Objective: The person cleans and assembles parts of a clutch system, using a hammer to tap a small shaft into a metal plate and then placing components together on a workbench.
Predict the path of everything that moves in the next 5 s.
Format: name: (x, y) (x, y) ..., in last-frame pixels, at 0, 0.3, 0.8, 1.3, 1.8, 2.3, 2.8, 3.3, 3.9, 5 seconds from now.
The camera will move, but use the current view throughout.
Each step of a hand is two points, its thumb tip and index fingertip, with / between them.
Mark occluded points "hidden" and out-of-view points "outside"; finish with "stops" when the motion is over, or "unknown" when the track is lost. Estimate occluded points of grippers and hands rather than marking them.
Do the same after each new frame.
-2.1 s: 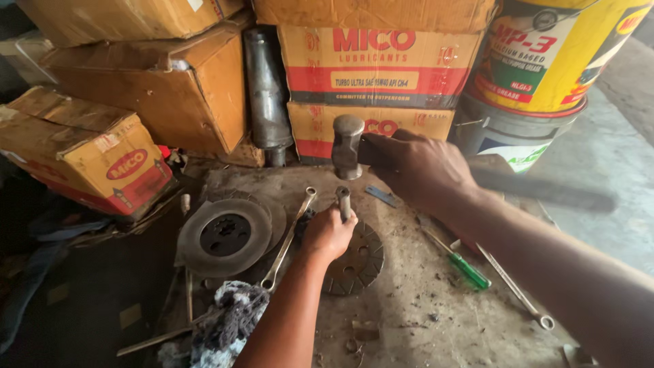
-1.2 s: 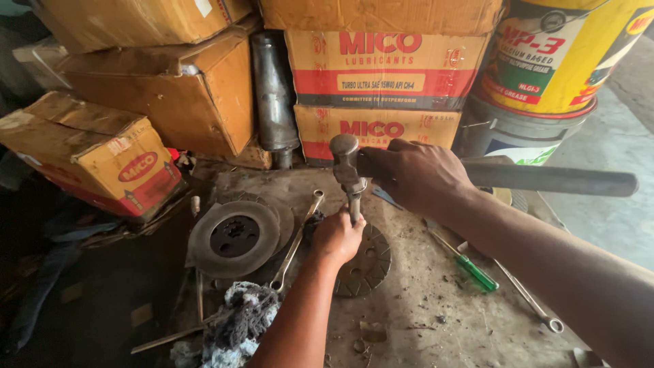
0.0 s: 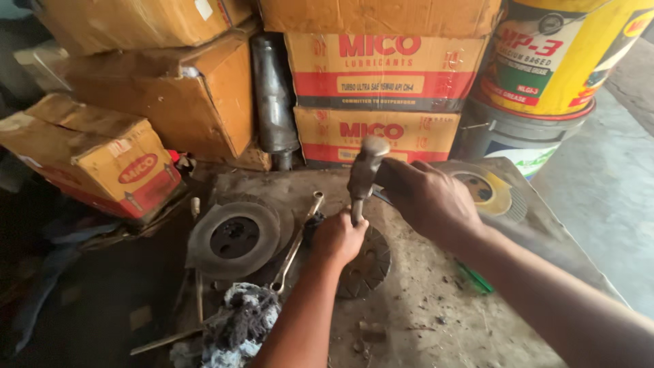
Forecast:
hammer with long dark handle: (455, 213) (478, 244) (483, 257) (489, 271) stops
short metal shaft: (357, 216) (342, 204) (330, 198) (344, 185) (351, 209) (351, 204) (338, 206) (338, 203) (341, 204) hidden
grooved clutch plate with holes: (355, 260) (361, 252) (368, 230) (392, 203) (388, 200) (386, 190) (366, 185) (373, 178) (373, 185) (437, 254)
left hand: (365, 221)/(352, 222) (356, 204)/(346, 212) (337, 188)/(347, 190) (351, 178)/(366, 187) (353, 220)/(340, 216) (361, 211)/(340, 213) (344, 210)/(330, 221) (354, 197)/(346, 212) (354, 201)/(353, 200) (418, 279)/(415, 269)
right hand: (385, 193)/(388, 166) (424, 221)/(426, 208) (431, 247)/(431, 236) (389, 217)/(393, 220) (392, 227)/(394, 221) (394, 229)/(390, 204) (379, 213)/(378, 186) (408, 161)/(391, 175) (420, 182)/(409, 195) (399, 171)/(397, 191)

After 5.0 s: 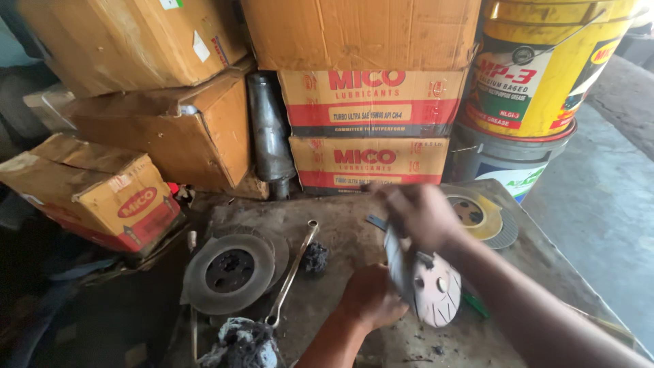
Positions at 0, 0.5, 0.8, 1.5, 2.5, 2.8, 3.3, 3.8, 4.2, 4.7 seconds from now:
grooved clutch plate with holes: (421, 272) (346, 201) (322, 204) (343, 198) (350, 237) (352, 234) (356, 235) (356, 232) (365, 226) (364, 240)
left hand: (409, 297)/(406, 288) (365, 217)/(350, 194) (343, 225)/(324, 202) (358, 232)/(344, 205) (349, 240)/(336, 221) (351, 248)/(339, 225) (355, 247)/(349, 227) (350, 246)/(339, 229) (348, 229)/(349, 227) (355, 239)/(347, 231)
right hand: (383, 192)/(384, 211) (325, 228)/(321, 186) (315, 247)/(299, 209) (321, 230)/(300, 178) (374, 208)/(377, 214) (379, 206)/(380, 210) (383, 212)/(386, 224) (385, 203)/(384, 210) (384, 212)/(384, 225) (428, 213)/(436, 216)

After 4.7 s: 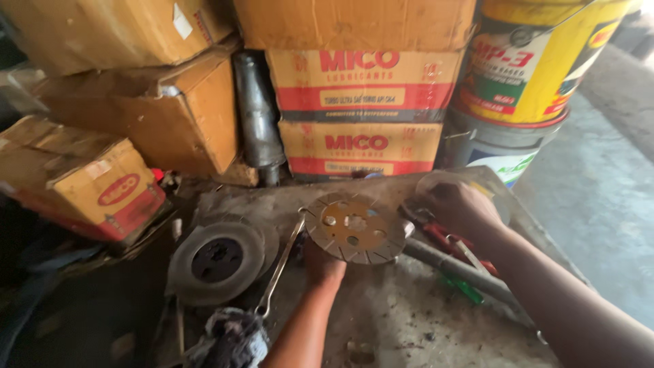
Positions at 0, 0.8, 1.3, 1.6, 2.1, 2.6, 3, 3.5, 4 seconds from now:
short metal shaft: hidden (331, 234) (323, 221) (327, 210) (340, 217) (340, 214) (346, 222) stops
grooved clutch plate with holes: (355, 226) (342, 212) (337, 210) (335, 205) (345, 216) (346, 210) (343, 208) (331, 205) (320, 194)
left hand: (345, 224)/(338, 217) (338, 209)/(325, 206) (338, 219)/(325, 235) (339, 212)/(330, 218) (349, 213)/(341, 221) (343, 219)/(324, 203) (353, 213)/(363, 232) (337, 202)/(350, 210) (331, 199)/(330, 195)
right hand: (420, 198)/(428, 200) (439, 238)/(465, 234) (404, 197)/(406, 196) (379, 216)/(375, 210) (372, 217)/(375, 213) (369, 219)/(372, 220) (372, 212)/(372, 207) (347, 212)/(350, 214) (343, 229)/(347, 217)

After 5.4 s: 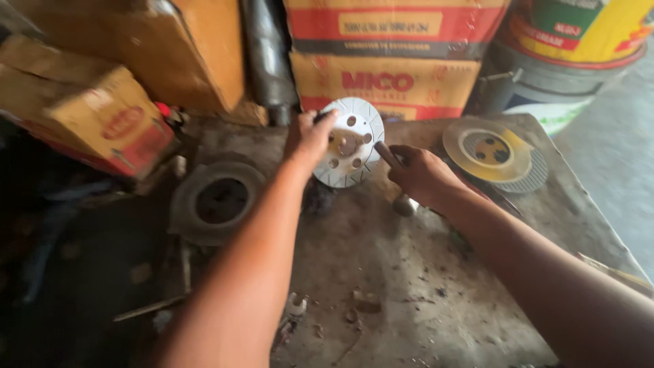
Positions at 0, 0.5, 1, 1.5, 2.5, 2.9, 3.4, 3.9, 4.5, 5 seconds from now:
short metal shaft: (392, 159) (375, 193) (373, 187) (366, 180) (366, 179) (360, 177) (356, 178) (358, 178) (362, 180) (359, 175)
grooved clutch plate with holes: (345, 142) (341, 199) (343, 201) (338, 190) (331, 190) stops
left hand: (335, 112)/(333, 126) (336, 162)/(338, 181) (342, 163)/(340, 179) (340, 155)/(332, 168) (335, 154)/(326, 166) (332, 153)/(326, 170) (328, 151)/(321, 165) (330, 151)/(321, 164) (327, 142)/(323, 168) (333, 153)/(326, 165)
right hand: (391, 173)/(388, 152) (381, 202)/(382, 191) (377, 198)/(374, 182) (363, 188)/(371, 184) (363, 185)/(367, 170) (368, 186)/(367, 184) (357, 181)/(359, 183) (358, 186)/(358, 169) (360, 190)/(365, 175) (360, 186)/(362, 167)

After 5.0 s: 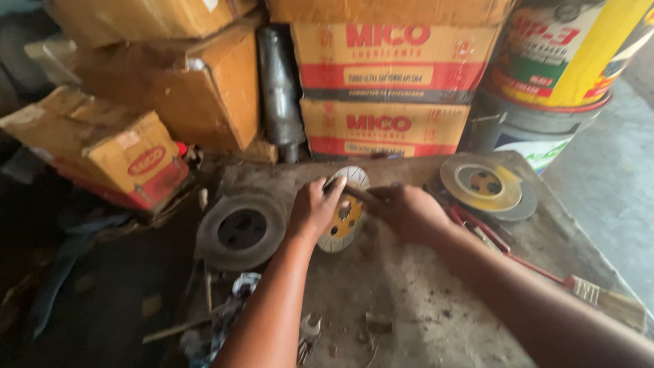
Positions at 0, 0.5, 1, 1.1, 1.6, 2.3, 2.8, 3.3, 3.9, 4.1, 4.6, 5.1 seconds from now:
hammer with long dark handle: (416, 233) (416, 233) (416, 233) (416, 233) (416, 233) (480, 253) (455, 235) (439, 242) (444, 229) (449, 242) (453, 237) (439, 234)
short metal shaft: (368, 198) (368, 203) (366, 201) (379, 210) (363, 196) (353, 188) (350, 182) (352, 182) (343, 184) (329, 183) (331, 185) (337, 188)
grooved clutch plate with holes: (342, 210) (342, 212) (338, 215) (346, 215) (335, 216) (333, 220) (328, 212) (332, 211) (328, 219) stops
left hand: (344, 179)/(338, 190) (340, 179)/(341, 196) (332, 183)/(333, 193) (344, 186)/(344, 197) (327, 182)/(326, 191) (314, 189)/(318, 196) (309, 183)/(314, 189) (314, 181)/(319, 190) (303, 192)/(305, 201) stops
right hand: (369, 208)/(370, 192) (372, 199)/(374, 204) (439, 153)/(405, 168) (435, 152)/(399, 169) (442, 215)/(465, 228) (428, 207)/(437, 217) (424, 162)/(417, 183) (399, 179)/(396, 190) (414, 165)/(407, 179) (398, 182)/(402, 199) (401, 177)/(400, 193) (405, 170)/(398, 183)

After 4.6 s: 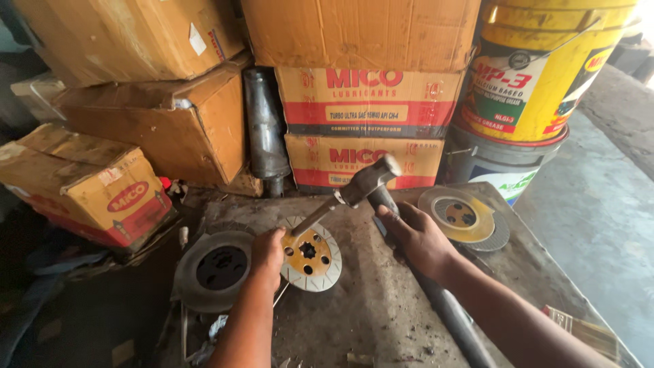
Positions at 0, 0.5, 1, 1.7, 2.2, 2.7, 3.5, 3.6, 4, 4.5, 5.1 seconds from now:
hammer with long dark handle: (424, 271) (412, 267) (449, 271) hidden hidden (397, 224) stops
short metal shaft: (316, 216) (321, 219) (341, 220) (348, 227) (358, 229) (356, 235) (369, 248) (362, 265) (359, 234) (353, 241) (356, 240)
grooved clutch plate with holes: (308, 251) (308, 251) (319, 247) (326, 242) (328, 241) (333, 245) (335, 246) stops
left hand: (282, 228)/(288, 235) (284, 226)/(291, 232) (303, 217)/(307, 225) (319, 212)/(321, 224) (321, 217)/(322, 221) (330, 206)/(330, 232) (329, 204)/(329, 228) (330, 205)/(329, 230) (330, 215)/(342, 222) (324, 204)/(333, 220) (326, 203)/(342, 219)
right hand: (380, 210)/(380, 224) (382, 204)/(378, 215) (402, 241)/(414, 224) (368, 226)/(363, 229) (363, 237)/(364, 222) (350, 246)/(349, 237) (366, 254)/(365, 240) (364, 265)/(364, 255) (366, 242)/(367, 234) (354, 247)/(358, 237) (354, 245)/(355, 231)

